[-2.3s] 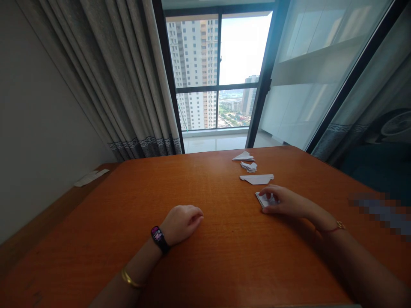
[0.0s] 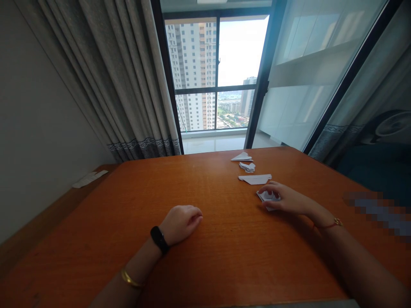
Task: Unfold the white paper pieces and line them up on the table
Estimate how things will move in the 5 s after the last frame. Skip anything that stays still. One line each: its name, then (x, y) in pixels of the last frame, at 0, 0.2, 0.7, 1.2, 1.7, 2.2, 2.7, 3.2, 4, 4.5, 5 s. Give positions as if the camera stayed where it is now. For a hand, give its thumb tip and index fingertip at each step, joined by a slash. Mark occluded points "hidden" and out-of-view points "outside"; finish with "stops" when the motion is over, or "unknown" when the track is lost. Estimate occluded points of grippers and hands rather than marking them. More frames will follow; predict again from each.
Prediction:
right hand: (263, 203)/(259, 194) (263, 193)/(263, 185) (257, 196)/(261, 182) (259, 197)/(259, 188) (259, 197)/(257, 189) (260, 197)/(256, 188) (262, 196)/(257, 188) (264, 191)/(269, 179) (262, 197)/(271, 184) (264, 195)/(274, 184) (264, 192)/(272, 183)

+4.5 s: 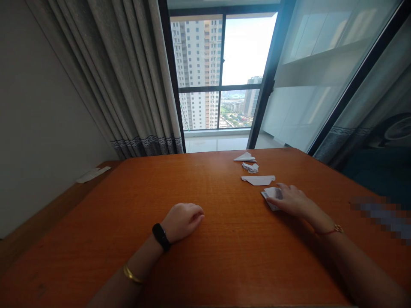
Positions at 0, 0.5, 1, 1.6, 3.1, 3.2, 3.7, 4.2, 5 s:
right hand: (267, 196)/(277, 185) (267, 193)/(276, 184) (264, 197)/(275, 190) (267, 195)/(277, 186) (273, 189)/(278, 184) (277, 189)/(276, 186) (273, 194)/(270, 196) (273, 190)/(272, 189) (277, 210)/(267, 197)

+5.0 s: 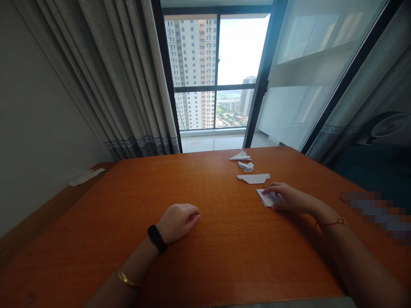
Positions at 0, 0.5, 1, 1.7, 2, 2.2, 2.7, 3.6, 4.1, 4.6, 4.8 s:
right hand: (272, 208)/(262, 195) (269, 208)/(260, 189) (268, 207)/(260, 189) (267, 207)/(258, 190) (267, 209)/(258, 189) (267, 208)/(258, 189) (257, 192)/(258, 188) (257, 193)/(259, 186) (263, 189)/(261, 186) (263, 198)/(261, 192) (263, 199)/(260, 193)

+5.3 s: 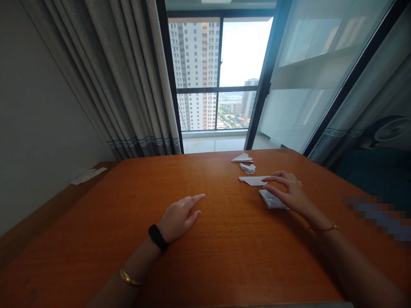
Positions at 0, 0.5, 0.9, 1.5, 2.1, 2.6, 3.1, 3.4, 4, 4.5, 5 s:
left hand: (198, 212)/(204, 196) (198, 212)/(202, 209) (198, 212)/(201, 211) stops
right hand: (266, 184)/(265, 182) (272, 183)/(271, 186) (271, 184)/(272, 185) (269, 199)/(264, 194) (269, 203)/(264, 196) (269, 204)/(264, 196) (269, 205)/(264, 195) (276, 210)/(266, 195) (269, 195)/(264, 188) (269, 206)/(263, 194) (262, 208)/(257, 188)

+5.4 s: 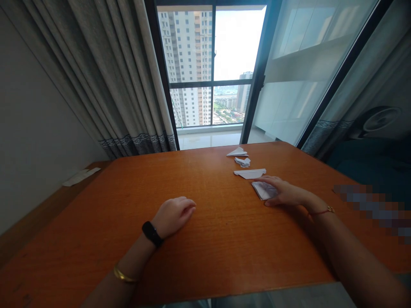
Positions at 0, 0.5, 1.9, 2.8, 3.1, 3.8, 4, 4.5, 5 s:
stack of square white papers: (265, 191) (265, 192) (266, 190) (266, 191) (265, 191) (265, 191) (265, 191) (266, 192) (241, 195)
right hand: (266, 205)/(254, 181) (266, 203)/(255, 182) (262, 201)/(256, 181) (261, 193)/(256, 182) (264, 204)/(255, 183) (265, 201)/(255, 181) stops

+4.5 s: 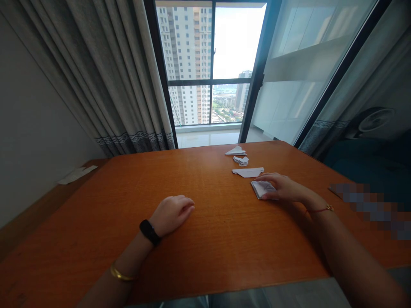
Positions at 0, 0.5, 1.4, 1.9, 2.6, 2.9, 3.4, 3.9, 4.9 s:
stack of square white papers: (263, 190) (239, 193) (194, 198) (195, 187) (190, 189) (191, 193) (187, 187) hidden hidden
long trapezoid white papers: (249, 172) (249, 172) (249, 172) (240, 206) (207, 176) (202, 181) (203, 179) hidden hidden
small angular white paper pieces: (241, 160) (241, 160) (238, 159) (219, 197) (217, 192) (215, 197) (216, 192) hidden hidden
left hand: (192, 207)/(194, 207) (192, 207)/(194, 207) (211, 205)/(210, 182) (199, 177)/(196, 166) (189, 181)/(189, 175) (195, 204)/(191, 179) (184, 182)/(185, 181) (210, 196)/(197, 168) (206, 236)/(199, 185)

